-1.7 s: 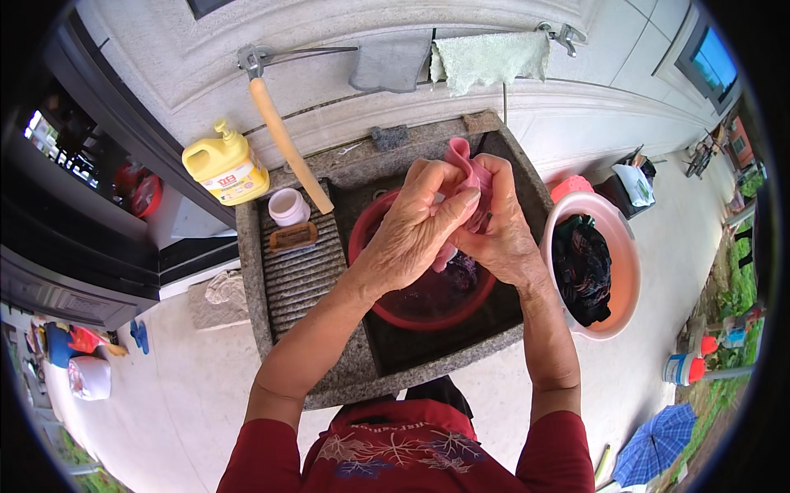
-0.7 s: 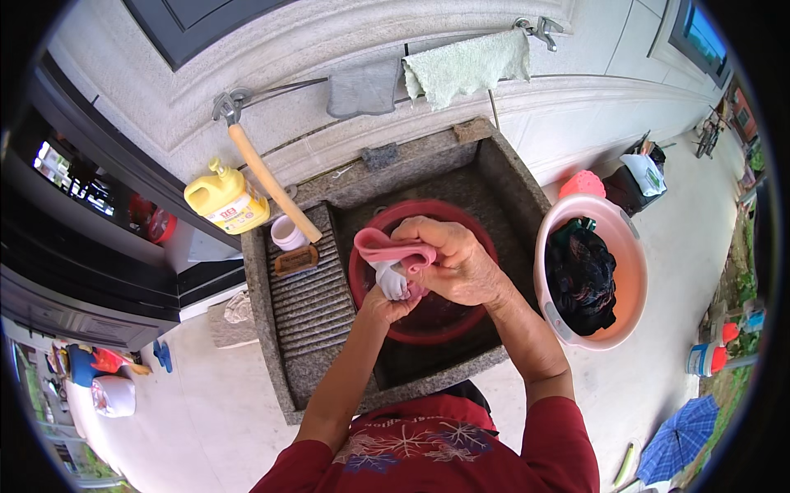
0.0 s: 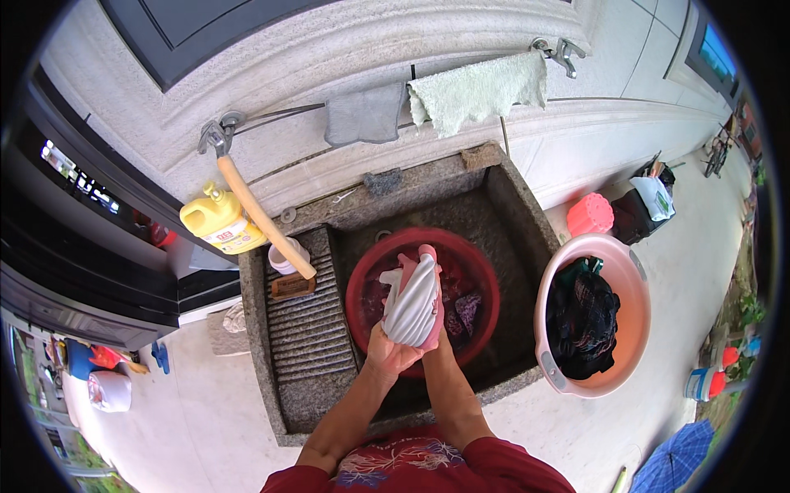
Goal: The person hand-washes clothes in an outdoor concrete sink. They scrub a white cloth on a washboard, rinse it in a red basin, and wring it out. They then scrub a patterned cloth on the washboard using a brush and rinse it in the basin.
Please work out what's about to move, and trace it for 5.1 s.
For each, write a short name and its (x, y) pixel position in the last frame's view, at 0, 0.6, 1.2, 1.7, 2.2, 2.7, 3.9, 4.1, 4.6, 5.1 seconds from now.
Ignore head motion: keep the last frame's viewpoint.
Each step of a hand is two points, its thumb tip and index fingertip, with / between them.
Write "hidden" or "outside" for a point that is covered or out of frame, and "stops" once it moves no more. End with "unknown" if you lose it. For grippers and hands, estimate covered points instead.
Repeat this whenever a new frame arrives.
pink and white cloth: (413, 299) (426, 297) (406, 308) (402, 297) (408, 294) (385, 307) (415, 270) (400, 275) (369, 331) (375, 308)
left hand: (394, 306)/(420, 294) (440, 349)/(406, 295) (361, 319)/(399, 312) (401, 326)/(384, 285) (400, 309)/(391, 297) (351, 312)/(354, 283) (394, 306)/(402, 297) (394, 304)/(367, 266) (351, 296)/(380, 304) (323, 305)/(307, 283)
right hand: (445, 267)/(422, 261) (426, 267)/(425, 250) (452, 250)/(426, 241) (410, 250)/(407, 247) (428, 244)/(429, 242) (408, 280)/(421, 270) (435, 214)/(434, 218) (441, 216)/(441, 220) (360, 383)/(355, 379) (456, 263)/(451, 266)

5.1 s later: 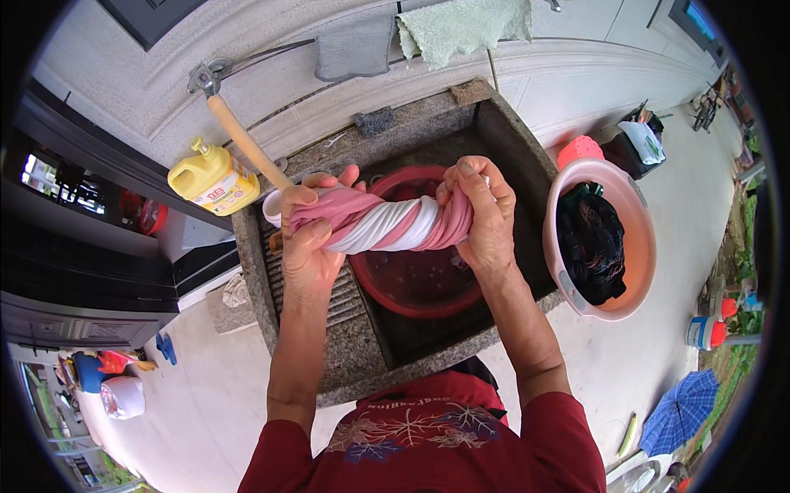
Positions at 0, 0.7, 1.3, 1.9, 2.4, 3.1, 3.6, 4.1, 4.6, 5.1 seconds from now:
pink and white cloth: (385, 222) (411, 244) (413, 234) (365, 244) (405, 252) (413, 237) (406, 255) (416, 250) (490, 264) (634, 210)
left hand: (328, 227)/(310, 204) (411, 324)/(422, 325) (373, 250)/(382, 231) (357, 275)/(329, 247) (397, 334)/(405, 335) (415, 292)/(421, 289) (360, 233)/(388, 240) (417, 294)/(377, 245) (307, 272)/(358, 261) (383, 283)/(391, 289)
right hand: (464, 168)/(458, 171) (371, 184)/(371, 190) (452, 163)/(449, 168) (416, 175)/(419, 185) (363, 191)/(367, 197) (393, 182)/(394, 179) (425, 247)/(431, 203) (464, 195)/(476, 194) (535, 236)/(535, 205) (638, 247)/(647, 227)

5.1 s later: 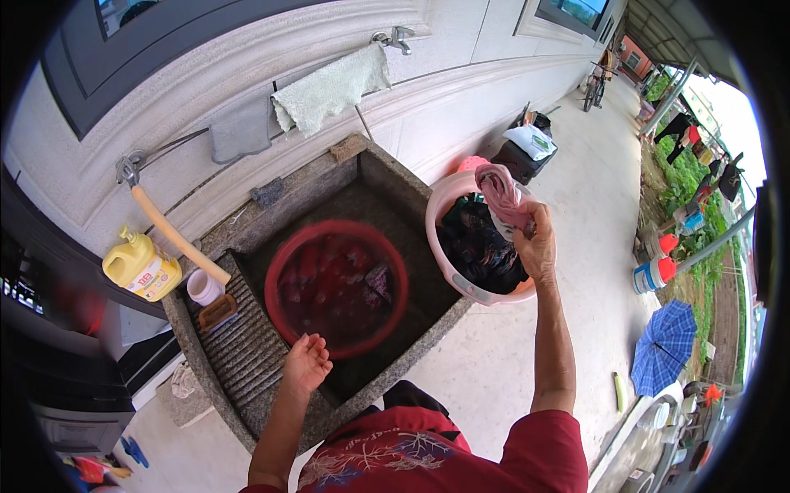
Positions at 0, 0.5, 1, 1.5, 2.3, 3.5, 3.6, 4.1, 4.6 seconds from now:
pink and white cloth: (504, 200) (507, 234) (500, 231) stops
purple leopard-print garment: (378, 281) (378, 281) (378, 281) (378, 289) (332, 297) (312, 316) (314, 317) (316, 321) (338, 306)
left hand: (304, 334)/(313, 338) (319, 338)/(324, 340) (327, 334)/(321, 325) (342, 345)/(333, 334) (314, 301)/(327, 292) (304, 318)/(316, 311) (304, 320)/(315, 318) (300, 323)/(313, 316) (332, 326)/(321, 308)
right hand: (521, 228)/(523, 209) (505, 249)/(517, 248) (478, 242)/(486, 217) (375, 304)/(373, 291) (305, 306)/(313, 300) (304, 347)/(310, 342) (295, 342)/(303, 338) (301, 314)/(312, 318) (362, 317)/(351, 304)

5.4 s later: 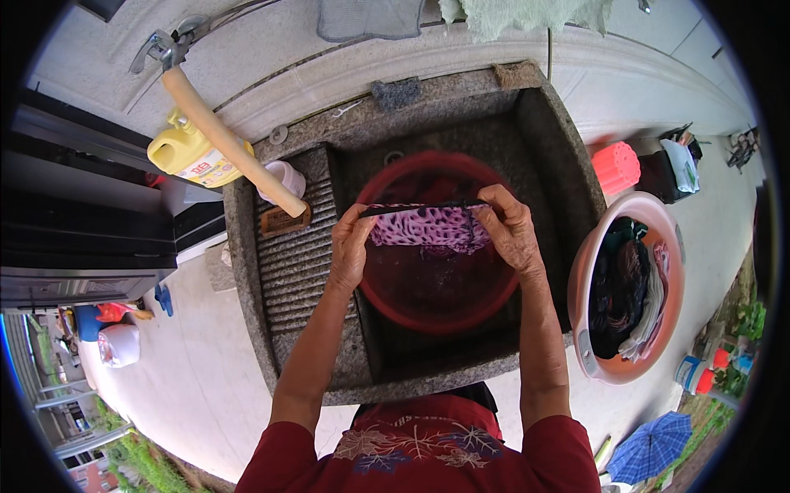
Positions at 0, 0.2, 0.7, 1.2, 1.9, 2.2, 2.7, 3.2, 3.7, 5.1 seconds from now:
purple leopard-print garment: (427, 228) (424, 245) (427, 255) (427, 254) (430, 227) (409, 238) (282, 316) (323, 323) (337, 330) (313, 317)
left hand: (369, 217)/(377, 214) (375, 225)/(385, 226) (372, 232)/(382, 245) (387, 231)/(394, 241) (372, 233)/(368, 238) (333, 248)/(332, 256) (229, 344)/(235, 342) (320, 377)/(319, 374) (345, 394)/(338, 388) (282, 349)/(279, 341)
right hand: (478, 210)/(478, 201) (475, 226)/(475, 224) (475, 225)/(474, 228) (462, 228)/(461, 228) (497, 180)/(489, 181) (486, 183)/(477, 183) (320, 229)/(316, 230) (407, 292)/(393, 288) (422, 310)/(414, 304) (355, 270)/(357, 267)

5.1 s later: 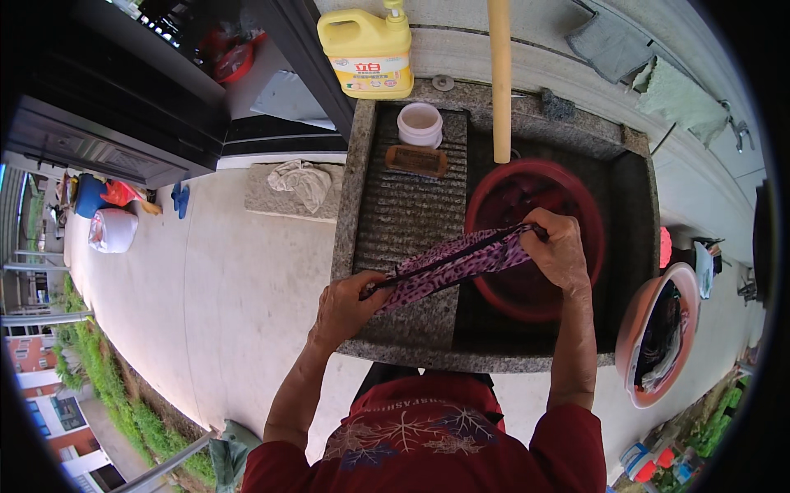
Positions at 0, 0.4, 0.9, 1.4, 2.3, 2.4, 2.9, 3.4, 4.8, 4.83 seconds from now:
purple leopard-print garment: (454, 264) (427, 267) (425, 276) (416, 255) (428, 251) (427, 252) (427, 249) (413, 250) (424, 239) (427, 239)
wooden scrub brush: (416, 160) (416, 160) (416, 160) (416, 160) (416, 160) (416, 160) (416, 160) (416, 160) (397, 274) (408, 257)
left hand: (385, 289)/(382, 279) (391, 290)/(391, 298) (383, 289)/(390, 291) (394, 294)/(384, 271) (423, 304)/(425, 276) (421, 304)/(423, 276) (420, 301)/(420, 275) (432, 330)/(427, 294) (435, 360)/(433, 309) (437, 361)/(436, 310)
right hand: (526, 233)/(528, 231) (448, 198)/(446, 172) (438, 218)/(435, 205) (428, 228)/(418, 219) (414, 150)/(425, 144) (413, 151)/(425, 148) (413, 138)/(423, 129) (423, 250)/(417, 239) (410, 269)/(394, 248) (416, 255)/(402, 234)

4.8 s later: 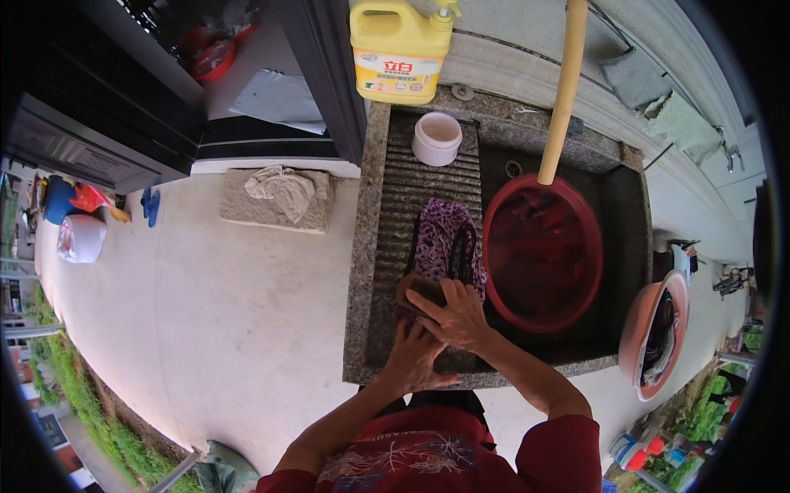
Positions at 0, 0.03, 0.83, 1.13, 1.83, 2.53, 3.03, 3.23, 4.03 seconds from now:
purple leopard-print garment: (444, 256) (447, 256) (445, 282) (445, 262) (439, 261) (442, 283) (442, 279) (441, 268) (443, 270)
wooden scrub brush: (422, 295) (433, 277) (440, 247) (429, 280) (421, 288) (463, 214) (462, 208) (481, 223) (510, 244)
left hand: (458, 380)/(455, 329) (461, 381)/(458, 330) (458, 385)/(459, 336) (457, 384)/(457, 335) (450, 389)/(442, 341) (443, 384)/(427, 347) (438, 373)/(428, 348) (436, 338)/(431, 327) (425, 329)/(423, 320)
right hand: (430, 288)/(417, 267) (436, 273)/(425, 251) (437, 264)/(429, 241) (437, 242)/(427, 219) (427, 290)/(414, 268) (451, 241)/(449, 217) (457, 213)/(461, 190) (484, 223)/(478, 210) (500, 253)/(495, 238)

